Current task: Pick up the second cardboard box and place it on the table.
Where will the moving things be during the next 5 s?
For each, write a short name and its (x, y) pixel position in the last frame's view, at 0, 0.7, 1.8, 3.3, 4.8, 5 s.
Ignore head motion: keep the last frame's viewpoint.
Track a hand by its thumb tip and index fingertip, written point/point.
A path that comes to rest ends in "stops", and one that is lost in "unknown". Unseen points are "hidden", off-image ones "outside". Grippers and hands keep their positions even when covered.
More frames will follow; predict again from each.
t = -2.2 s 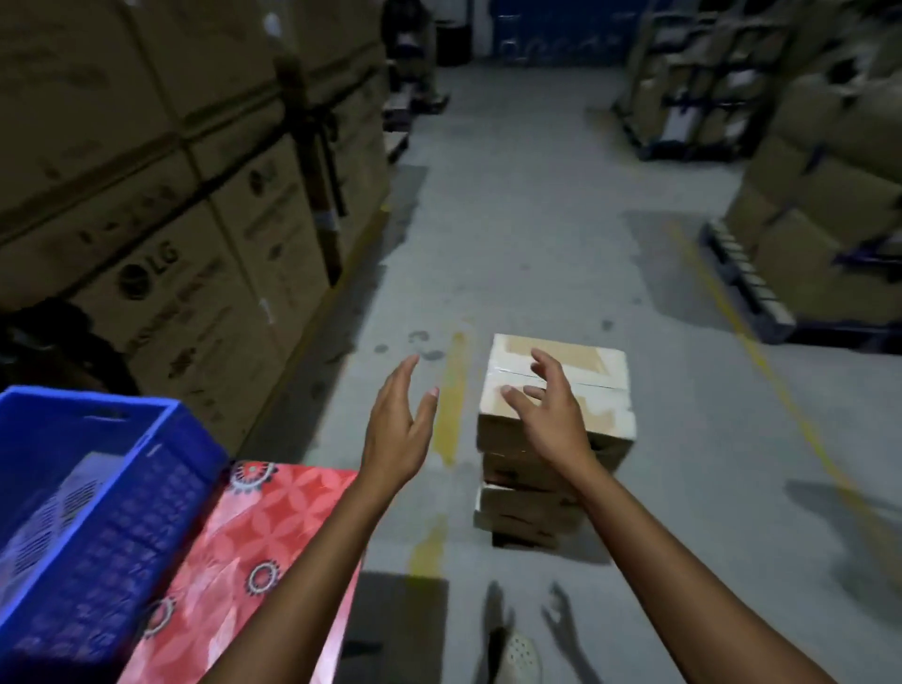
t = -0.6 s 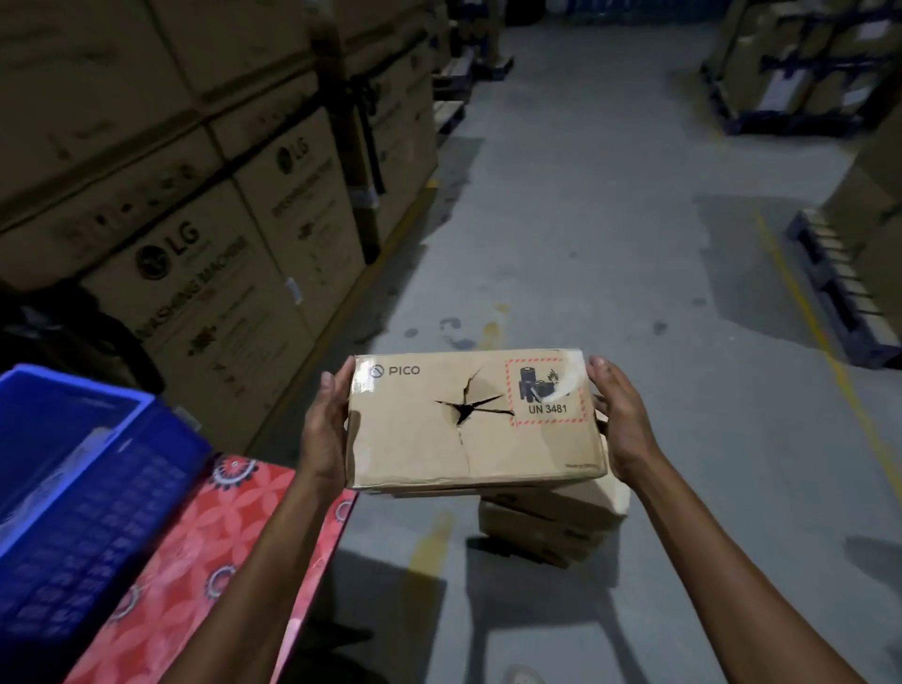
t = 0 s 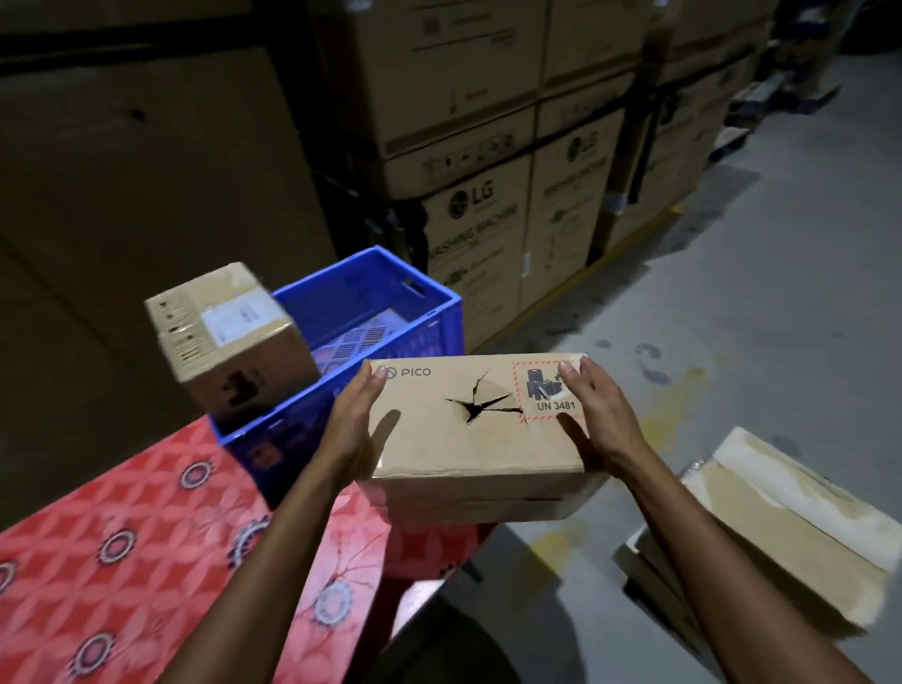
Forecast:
punctured PICO cardboard box: (482, 434) (431, 458) (434, 460) (459, 456) stops
left hand: (387, 367)/(380, 367) (421, 434)/(375, 379) (384, 401)/(351, 394) (429, 468)/(369, 421) (445, 389)/(387, 365) (446, 391)/(389, 366)
right hand: (564, 363)/(575, 357) (456, 430)/(506, 378) (469, 408)/(514, 368) (481, 472)/(553, 440) (486, 387)/(547, 378) (483, 390)/(547, 378)

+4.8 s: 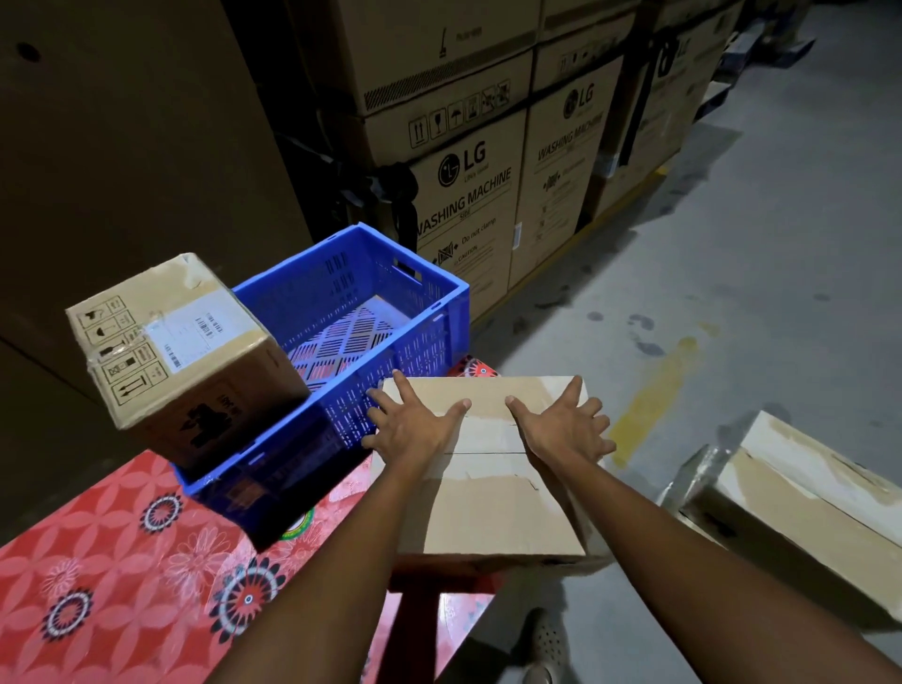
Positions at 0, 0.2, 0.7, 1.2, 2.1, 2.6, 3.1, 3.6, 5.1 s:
punctured PICO cardboard box: (490, 470) (486, 471) (490, 473) (506, 455) (492, 485) (492, 477) (494, 476) (492, 471) (508, 481)
left hand: (464, 400)/(391, 372) (466, 401)/(394, 373) (449, 390)/(397, 373) (430, 367)/(393, 361) (437, 474)/(373, 442) (463, 453)/(377, 404) (466, 455)/(381, 398) (460, 399)/(383, 363) (429, 470)/(397, 471)
right hand: (514, 395)/(583, 380) (510, 399)/(582, 380) (531, 384)/(587, 380) (583, 361)/(619, 348) (559, 463)/(615, 439) (525, 451)/(608, 411) (521, 455)/(612, 407) (524, 394)/(602, 366) (594, 454)/(624, 451)

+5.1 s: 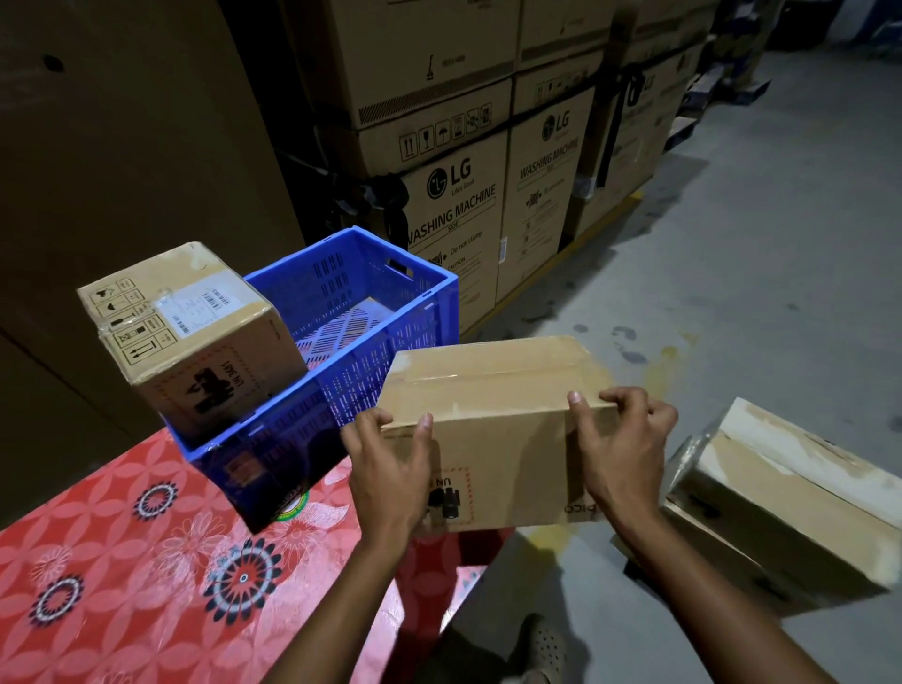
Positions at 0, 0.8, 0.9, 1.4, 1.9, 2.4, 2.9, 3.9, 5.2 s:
punctured PICO cardboard box: (498, 430) (491, 431) (490, 430) (492, 428) (489, 431) (494, 428) (496, 423) (492, 418) (511, 409)
left hand: (424, 422)/(393, 426) (462, 447)/(401, 415) (463, 446)/(399, 411) (458, 428)/(394, 394) (468, 374)/(404, 354) (471, 370)/(404, 344) (455, 348)/(399, 341) (431, 400)/(379, 394) (474, 371)/(453, 332)
right hand: (575, 402)/(603, 401) (510, 451)/(571, 431) (510, 454)/(571, 432) (515, 426)/(582, 406) (510, 370)/(571, 358) (506, 372)/(570, 348) (529, 352)/(578, 343) (561, 407)/(615, 406) (555, 383)/(573, 354)

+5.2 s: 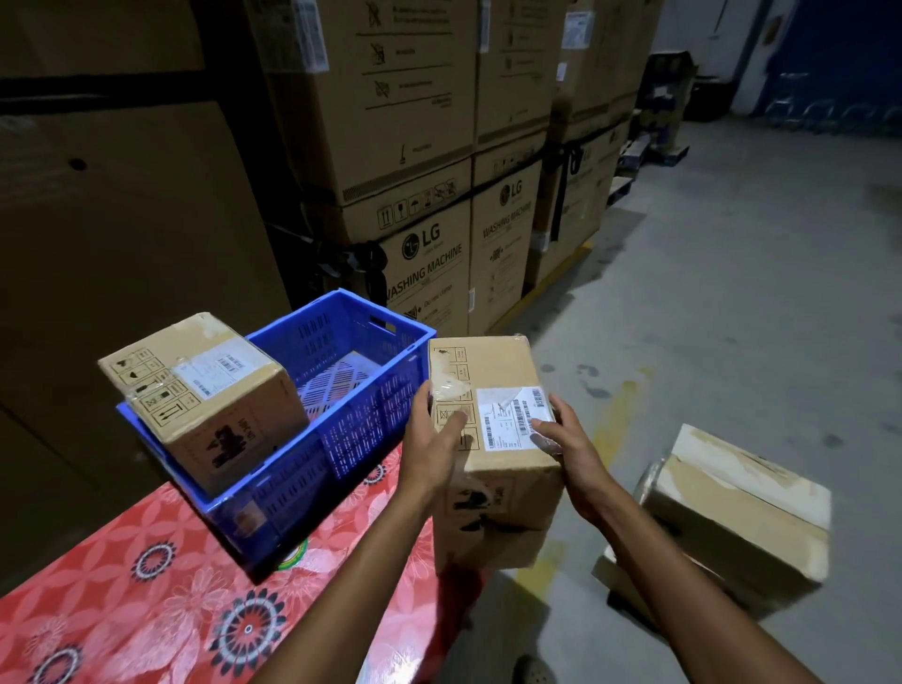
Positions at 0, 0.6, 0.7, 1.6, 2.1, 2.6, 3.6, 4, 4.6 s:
left hand: (461, 414)/(441, 383) (461, 437)/(456, 402) (460, 439)/(452, 399) (462, 370)/(449, 363) (459, 358)/(450, 354) (435, 350)/(439, 368) (455, 470)/(454, 435) (431, 390)/(448, 397) (413, 345)/(449, 366)
right hand: (526, 420)/(539, 395) (507, 423)/(512, 400) (508, 424)/(511, 401) (492, 370)/(502, 367) (506, 344)/(506, 363) (551, 344)/(542, 362) (524, 459)/(530, 441) (537, 404)/(508, 414) (530, 347)/(488, 371)

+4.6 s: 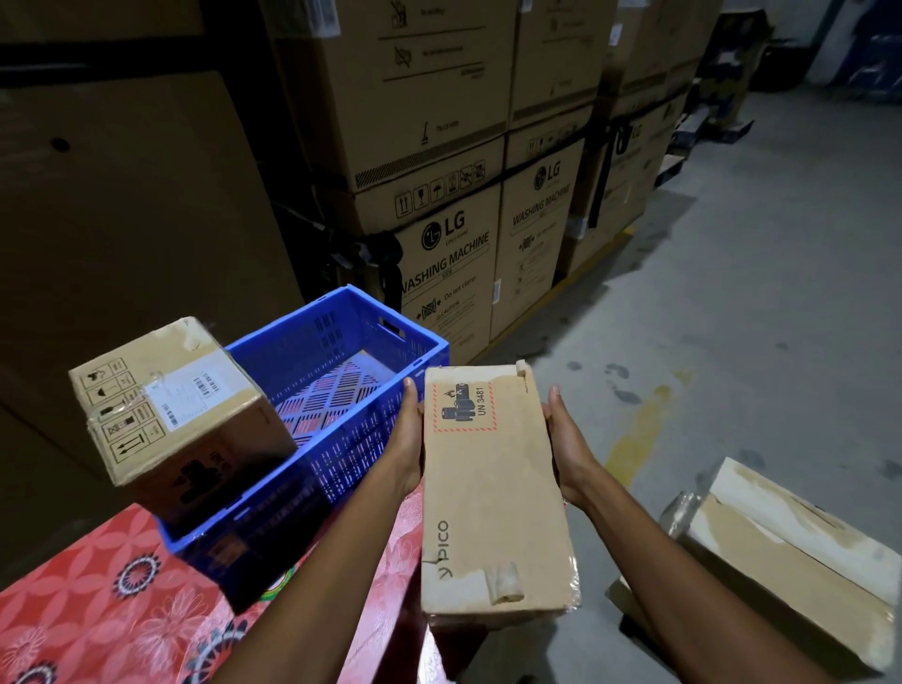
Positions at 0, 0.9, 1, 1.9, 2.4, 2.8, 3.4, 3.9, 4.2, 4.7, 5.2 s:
punctured PICO cardboard box: (493, 491) (473, 485) (475, 492) (479, 482) (481, 478) (480, 480) (480, 491) (533, 484) (581, 426) (548, 226) (385, 246)
left hand: (413, 374)/(456, 397) (393, 449)/(442, 452) (410, 456)/(436, 458) (450, 468)/(445, 437) (455, 407)/(453, 394) (460, 406)/(448, 383) (451, 425)/(440, 400) (433, 389)/(492, 413) (426, 276)/(478, 325) (514, 245)/(432, 218) (351, 279)/(301, 244)
right hand: (552, 385)/(500, 408) (561, 477)/(521, 463) (553, 475)/(530, 462) (509, 469)/(518, 432) (499, 406)/(505, 404) (493, 406)/(523, 378) (491, 420)/(536, 398) (556, 386)/(529, 410) (684, 301)/(615, 318) (620, 226)/(571, 186) (436, 269)/(430, 160)

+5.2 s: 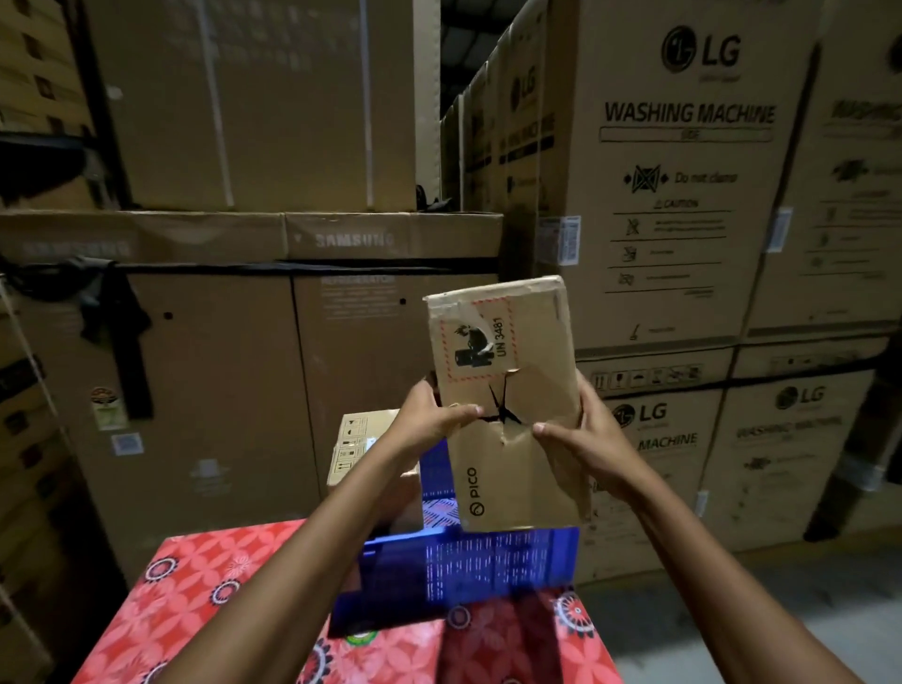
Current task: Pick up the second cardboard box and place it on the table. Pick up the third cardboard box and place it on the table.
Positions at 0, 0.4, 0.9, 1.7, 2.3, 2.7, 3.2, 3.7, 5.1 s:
punctured PICO cardboard box: (507, 403) (467, 391) (459, 426) (464, 447) (459, 448) (459, 448) (461, 447) (461, 446) hidden
left hand: (478, 415)/(464, 387) (444, 422)/(435, 396) (454, 440)/(428, 421) (438, 440)/(415, 419) (425, 458)/(413, 428) (436, 477)/(432, 447) (446, 474)/(433, 450) (450, 472)/(444, 452) outside
right hand: (531, 428)/(553, 362) (490, 426)/(509, 370) (486, 461)/(493, 419) (482, 419)/(482, 423) (478, 435)/(488, 445) (480, 466)/(486, 445) (468, 489)/(476, 451) (474, 499)/(492, 451) outside

